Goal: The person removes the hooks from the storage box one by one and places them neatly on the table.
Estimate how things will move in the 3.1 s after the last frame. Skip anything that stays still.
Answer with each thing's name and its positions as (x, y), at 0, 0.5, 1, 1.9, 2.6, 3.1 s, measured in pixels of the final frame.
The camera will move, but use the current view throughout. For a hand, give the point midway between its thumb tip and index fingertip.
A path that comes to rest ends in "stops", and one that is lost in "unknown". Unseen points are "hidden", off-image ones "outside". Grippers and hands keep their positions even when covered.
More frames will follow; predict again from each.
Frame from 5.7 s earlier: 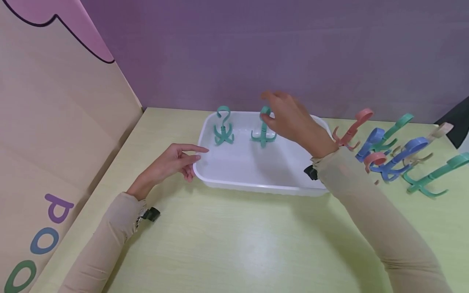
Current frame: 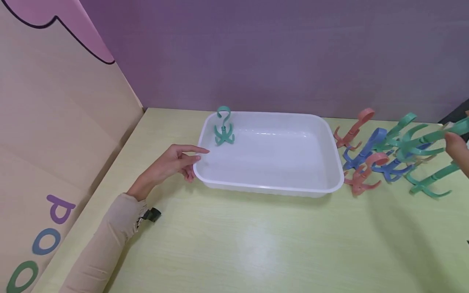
green plastic multi-prong hook: hidden hidden (413, 181) hidden (404, 195) (404, 195)

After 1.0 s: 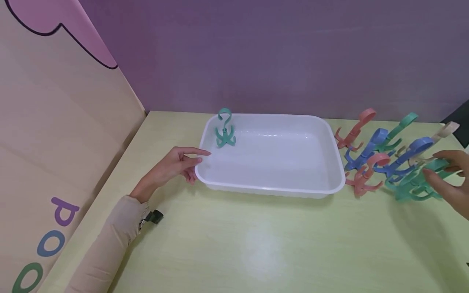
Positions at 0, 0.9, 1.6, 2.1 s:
green plastic multi-prong hook: (415, 181) hidden (406, 195) (406, 195)

